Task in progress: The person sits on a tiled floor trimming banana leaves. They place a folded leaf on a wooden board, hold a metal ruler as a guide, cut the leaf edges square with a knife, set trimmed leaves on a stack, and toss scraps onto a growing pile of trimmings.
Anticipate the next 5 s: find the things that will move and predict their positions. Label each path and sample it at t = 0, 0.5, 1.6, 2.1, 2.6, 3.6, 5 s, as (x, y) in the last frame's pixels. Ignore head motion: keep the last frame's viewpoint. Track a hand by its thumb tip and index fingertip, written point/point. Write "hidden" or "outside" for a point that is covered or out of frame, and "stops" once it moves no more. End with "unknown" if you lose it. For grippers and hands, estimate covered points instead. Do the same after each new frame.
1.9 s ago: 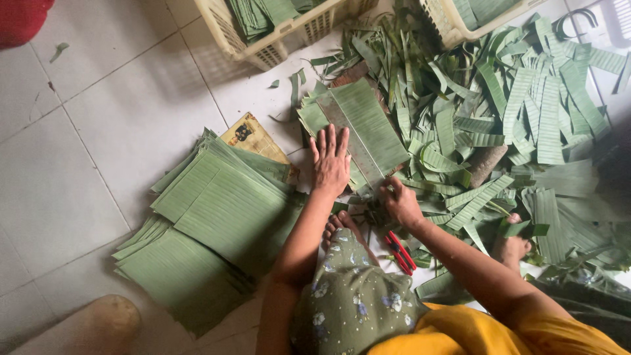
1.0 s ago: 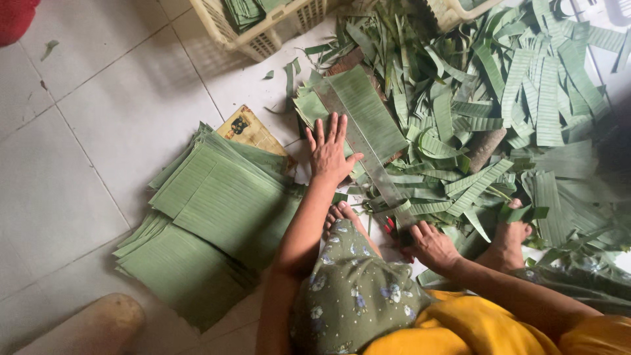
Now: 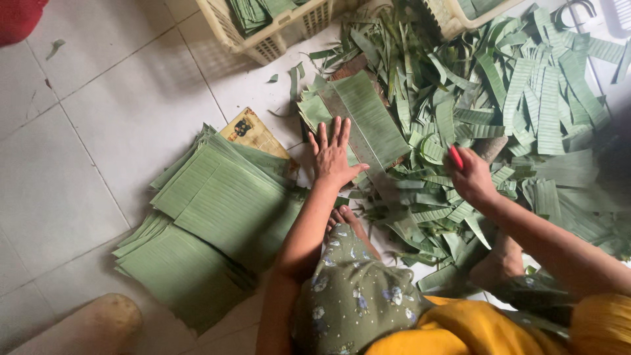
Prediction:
red utility knife: (456, 159) (405, 101) (446, 111) (416, 128) (355, 115) (370, 144) (352, 114)
right hand: (442, 163)/(448, 159) (380, 122)/(393, 113) (431, 114)/(434, 115) (411, 141)/(416, 136) (352, 131)/(361, 124) (367, 159)/(378, 154) (345, 127)/(357, 122)

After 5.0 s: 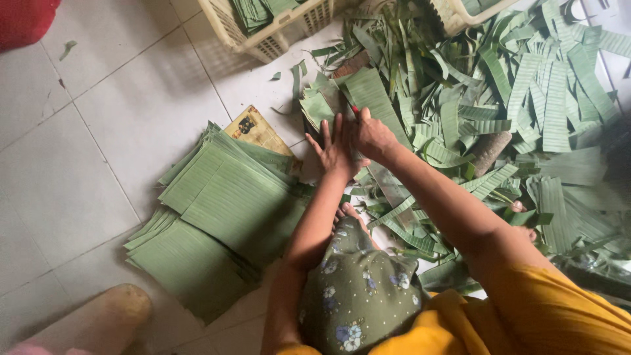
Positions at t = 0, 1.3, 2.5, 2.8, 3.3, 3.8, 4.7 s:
red utility knife: (355, 110) (350, 102) (397, 242) stops
bundle of rectangular banana leaf pieces: (378, 106) (378, 106) (369, 107) (366, 107) (366, 92) (394, 114) (314, 160)
left hand: (365, 163)/(345, 117) (369, 163)/(346, 117) (369, 163)/(345, 116) (370, 164)/(345, 116) (370, 164)/(345, 116) (365, 162)/(345, 118) (303, 131)/(344, 119)
right hand: (348, 123)/(360, 118) (343, 114)/(352, 109) (361, 106)/(386, 88) (362, 114)/(387, 84) (386, 111)/(386, 88) (393, 119)/(403, 94) (343, 211)/(334, 183)

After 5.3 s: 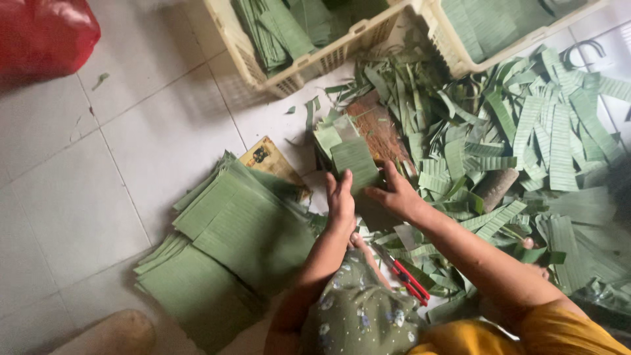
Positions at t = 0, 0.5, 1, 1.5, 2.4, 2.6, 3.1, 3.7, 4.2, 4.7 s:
metal ruler: (349, 130) (349, 130) hidden hidden hidden hidden (366, 178) (400, 152) (420, 117) (420, 117)
bundle of rectangular banana leaf pieces: (363, 179) (498, 18) outside outside outside outside hidden hidden hidden hidden
narrow stack of ragged banana leaf pieces: (329, 138) (329, 138) (329, 138) (329, 138) (329, 138) (329, 138) (329, 138) (346, 157) (350, 162) (349, 166)
left hand: (346, 170)/(339, 164) (400, 78)/(372, 84) (412, 93)/(360, 68) (410, 105)/(365, 85) (409, 98)/(361, 73) (414, 81)/(365, 66) (342, 116)/(334, 97) (363, 190)/(358, 171) (388, 204)/(356, 172) (393, 208)/(358, 177)
right hand: (364, 190)/(371, 162) (515, 24)/(525, 2) outside outside outside outside (433, 138)/(441, 127) (402, 194)/(415, 173) (342, 148)/(321, 110) (329, 146)/(311, 122)

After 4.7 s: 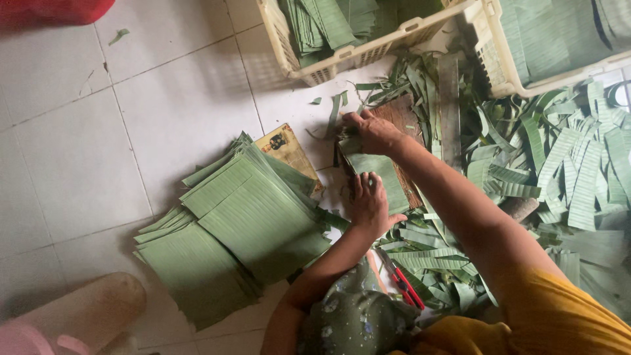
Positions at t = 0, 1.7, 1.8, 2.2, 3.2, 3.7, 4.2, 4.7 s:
single banana leaf strip: hidden (367, 176) (367, 176) (364, 171) (366, 172) (385, 176) hidden hidden
thick stack of banana leaf sheets: (262, 215) (262, 215) (262, 215) (262, 215) (270, 202) (265, 204) (269, 203) (264, 208)
left hand: (405, 217)/(374, 181) (326, 210)/(307, 193) (304, 211)/(280, 198) (255, 219)/(221, 227) (257, 208)/(221, 214) (253, 211)/(219, 214) (256, 209)/(213, 214) (256, 208)/(210, 215)

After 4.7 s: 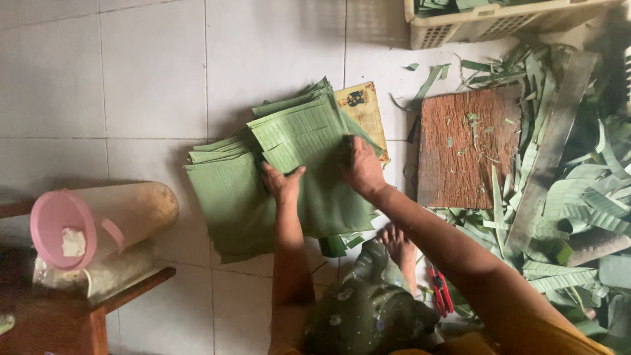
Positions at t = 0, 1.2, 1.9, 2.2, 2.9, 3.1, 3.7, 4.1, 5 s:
thick stack of banana leaf sheets: (315, 166) (317, 178) (505, 142) (513, 163) (466, 143) (468, 144) (467, 149) stops
single banana leaf sheet: hidden hidden (318, 179) (318, 179) (318, 179) (316, 176) (397, 151) (461, 154) (464, 154)
thin stack of banana leaf sheets: hidden hidden (315, 141) (315, 141) (315, 141) (315, 141) (315, 141) (315, 141) (318, 157)
left hand: (306, 164)/(259, 157) (306, 163)/(264, 158) (450, 157)/(432, 119) (471, 171)/(460, 140) (369, 166)/(343, 144) (303, 168)/(267, 160) (375, 139)/(368, 127) (436, 115)/(427, 97) (295, 157)/(257, 156)
right hand: (339, 169)/(347, 138) (337, 175)/(340, 142) (523, 172)/(537, 140) (490, 190)/(503, 165) (482, 169)/(510, 157) (483, 170)/(507, 159) (481, 169)/(511, 155) (480, 171)/(505, 155) (486, 173)/(505, 160)

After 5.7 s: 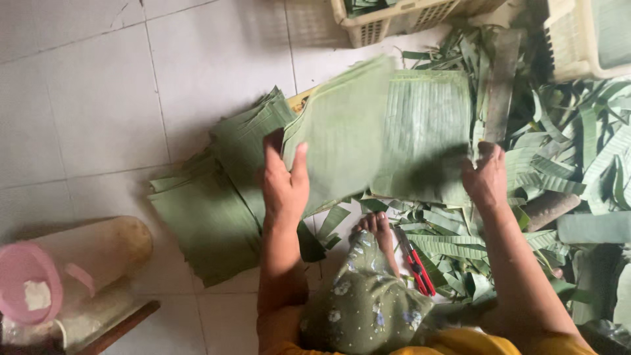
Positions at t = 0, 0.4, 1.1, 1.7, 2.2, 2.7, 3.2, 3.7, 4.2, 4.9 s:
metal ruler: (498, 104) (498, 104) (498, 104) (498, 104) (498, 104) (498, 104) (506, 120) (434, 137) (429, 142) (429, 142)
thick stack of banana leaf sheets: (426, 135) (413, 138) (410, 139) (406, 151) (402, 150) (395, 135) (389, 127) stops
thin stack of banana leaf sheets: (337, 133) (420, 141) (420, 139) (415, 151) (406, 151) (399, 137) (390, 128) stops
pale green rectangular template: (595, 228) (595, 228) (595, 228) (595, 228) (595, 228) (595, 228) (595, 228) (595, 228) (610, 221) (587, 225)
left hand: (302, 148)/(287, 133) (386, 124)/(364, 110) (392, 120)/(358, 109) (386, 137)/(380, 129) (389, 135)/(380, 96) (399, 122)/(403, 73) (413, 156)/(421, 115) (416, 151)/(413, 99) (420, 158)/(417, 106) (415, 160)/(410, 104)
right hand: (461, 156)/(481, 145) (448, 146)/(457, 129) (430, 138)/(475, 115) (439, 146)/(475, 132) (421, 172)/(440, 157) (403, 186)/(404, 179) (472, 192)/(498, 179) (437, 189)/(445, 186) (584, 194)/(587, 202) (546, 182)/(547, 178)

